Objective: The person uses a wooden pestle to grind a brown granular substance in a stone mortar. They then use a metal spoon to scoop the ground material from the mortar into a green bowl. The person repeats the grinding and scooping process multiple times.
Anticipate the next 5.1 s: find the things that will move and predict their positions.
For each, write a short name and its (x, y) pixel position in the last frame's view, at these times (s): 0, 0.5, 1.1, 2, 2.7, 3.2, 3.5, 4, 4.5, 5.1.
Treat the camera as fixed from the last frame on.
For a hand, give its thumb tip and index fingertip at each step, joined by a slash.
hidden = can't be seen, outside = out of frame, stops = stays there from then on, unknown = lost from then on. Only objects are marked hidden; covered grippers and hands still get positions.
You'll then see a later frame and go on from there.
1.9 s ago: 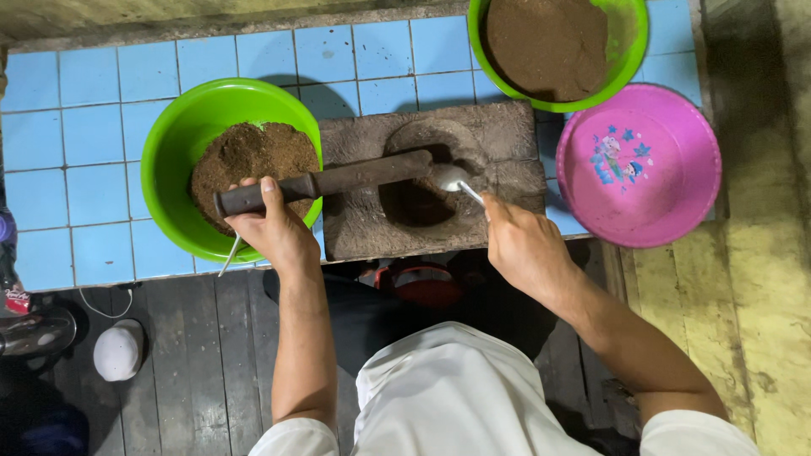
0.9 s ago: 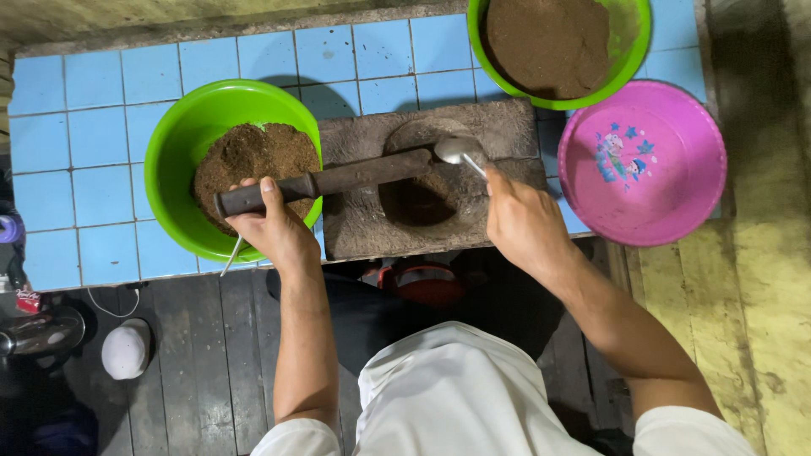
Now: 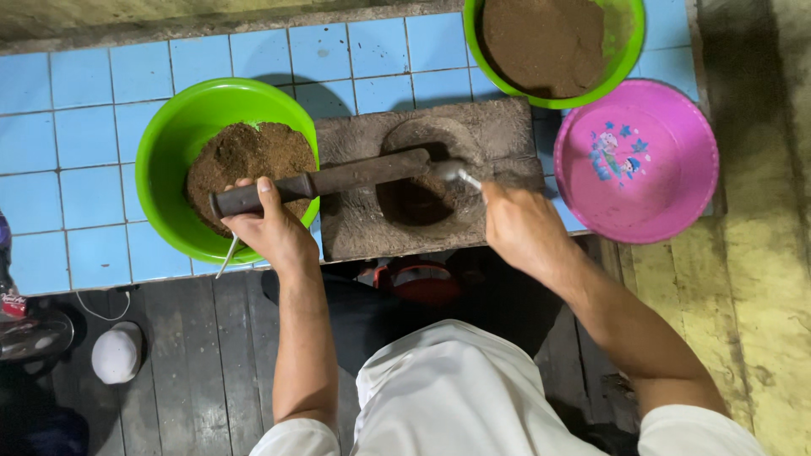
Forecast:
long dark wooden pestle: (321, 182) (319, 183) (322, 185) (326, 198) (325, 198) (325, 193) (322, 186) stops
metal spoon: (470, 180) (470, 176) (471, 159) (469, 208) (471, 174) (470, 167) (470, 194) (459, 169) (450, 205) (449, 180)
left hand: (266, 182)/(229, 191) (265, 181)/(228, 190) (266, 187)/(230, 192) (276, 212)/(231, 201) (276, 211)/(231, 202) (275, 200)/(231, 198) (268, 192)/(231, 199) stops
right hand: (493, 203)/(485, 198) (491, 200)/(490, 200) (497, 188)/(489, 184) (498, 235)/(488, 213) (497, 199)/(487, 176) (491, 189)/(490, 186) (490, 193)/(487, 202) (473, 193)/(479, 196) (462, 204)/(468, 203) (463, 190)/(469, 191)

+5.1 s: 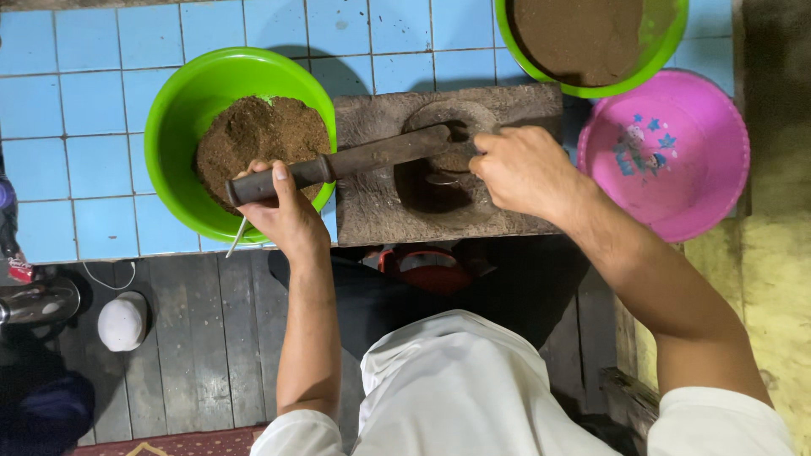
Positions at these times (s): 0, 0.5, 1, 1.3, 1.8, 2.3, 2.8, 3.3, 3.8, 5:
long dark wooden pestle: (340, 163) (338, 163) (335, 155) (341, 168) (471, 182) (687, 167) (595, 172) (553, 209) (547, 212) hidden
metal spoon: (468, 165) (491, 161) (491, 161) (491, 161) (491, 161) (491, 161) (491, 161) (491, 161) (491, 161) (517, 168)
rectangular block mortar: (450, 163) (450, 163) (450, 163) (450, 163) (450, 163) (450, 163) (450, 163) (450, 163) (450, 163) (480, 163)
left hand: (280, 168)/(245, 176) (280, 170)/(233, 173) (254, 148)/(243, 182) (263, 179)/(259, 218) (355, 256)/(372, 279) (586, 257)/(598, 290) (559, 246)/(578, 272) (536, 232)/(557, 254) (522, 235)/(529, 245) (441, 116)/(429, 81)
right hand: (485, 177)/(490, 178) (393, 242)/(373, 226) (296, 159)/(287, 167) (299, 190)/(299, 196) (407, 254)/(402, 230) (622, 244)/(622, 231) (588, 236)/(586, 226) (558, 222)/(560, 213) (557, 212)/(549, 204) (538, 162)/(555, 138)

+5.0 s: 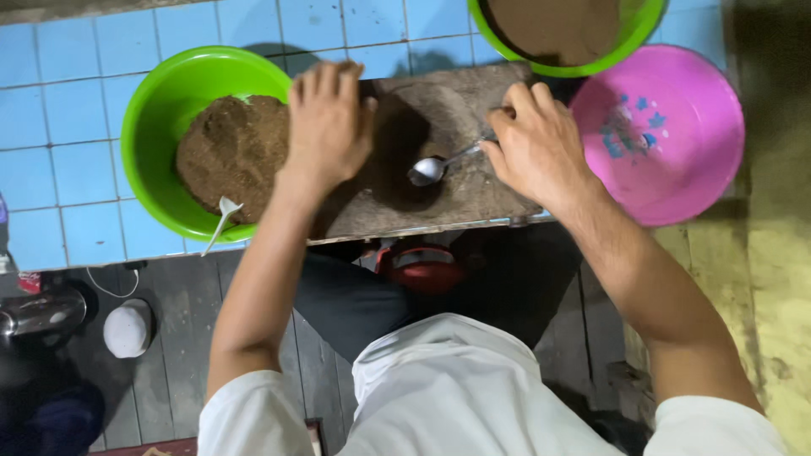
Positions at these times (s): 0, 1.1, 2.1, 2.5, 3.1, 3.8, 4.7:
metal spoon: (461, 155) (453, 191) (448, 177) (444, 167) (446, 149) (440, 159) (465, 124)
rectangular block mortar: (424, 152) (438, 168) (436, 161) (437, 162) (435, 163) (431, 150) (433, 160)
left hand: (373, 103)/(359, 68) (367, 131)/(357, 95) (367, 123)/(357, 88) (367, 124)/(357, 89) (366, 125)/(357, 90) (341, 117)/(359, 71) (342, 131)/(358, 86)
right hand: (482, 147)/(497, 121) (498, 193)/(475, 182) (483, 197)/(473, 185) (482, 188)/(469, 170) (487, 160)/(479, 155) (480, 167)/(473, 162) (516, 131)/(504, 125)

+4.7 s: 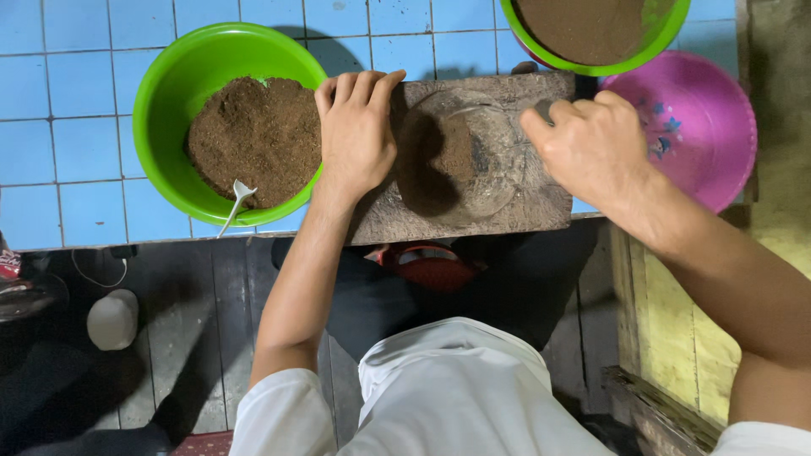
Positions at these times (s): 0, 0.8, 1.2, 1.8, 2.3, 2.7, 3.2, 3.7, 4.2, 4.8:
metal spoon: (504, 119) (485, 117) (495, 168) (470, 123) (464, 154) (477, 118) (474, 161) (493, 124) (483, 146) (480, 148)
right hand: (554, 129)/(543, 122) (516, 141)/(496, 109) (540, 174)/(508, 158) (499, 139)/(482, 116) (496, 169)/(473, 150) (508, 139)/(494, 112) (505, 177)/(487, 157) (536, 152)/(508, 124) (514, 162)/(512, 157) (515, 161)/(492, 140)

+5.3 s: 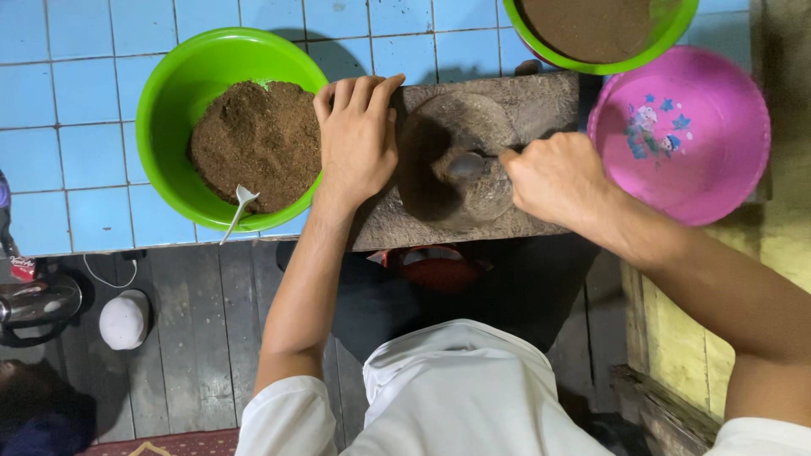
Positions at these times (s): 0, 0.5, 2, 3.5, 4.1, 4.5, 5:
metal spoon: (490, 158) (487, 180) (470, 155) (483, 124) (492, 173) (486, 127) (488, 183)
right hand: (528, 176)/(522, 165) (523, 192)/(517, 184) (503, 167)/(484, 150) (525, 149)/(513, 130) (529, 188)/(524, 177) (509, 145)/(507, 124) (521, 182)/(524, 188)

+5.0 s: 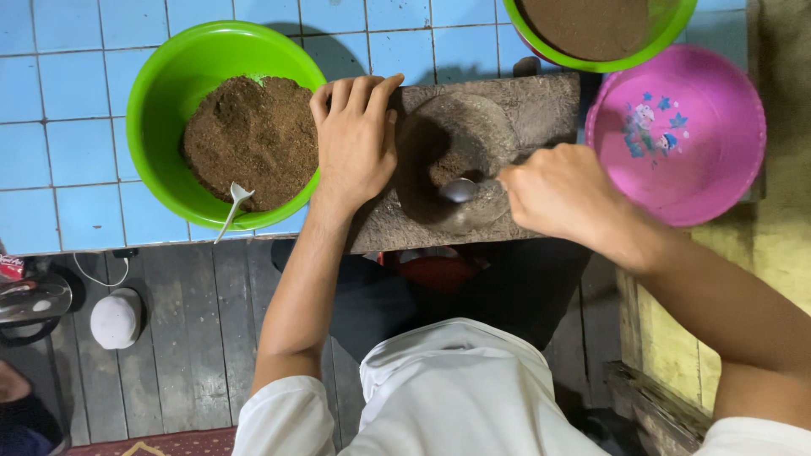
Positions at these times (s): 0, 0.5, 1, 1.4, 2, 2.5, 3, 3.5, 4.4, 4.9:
metal spoon: (487, 181) (486, 114) (485, 126) (492, 120) (481, 169) (485, 165) (495, 148) (523, 162) (513, 193) (499, 179)
right hand: (521, 180)/(523, 187) (521, 132)/(503, 114) (515, 143)/(496, 117) (529, 146)/(514, 120) (512, 176)/(515, 178) (519, 194)/(512, 174) (527, 169)/(504, 143) (545, 184)/(534, 164) (540, 208)/(519, 198) (536, 196)/(538, 211)

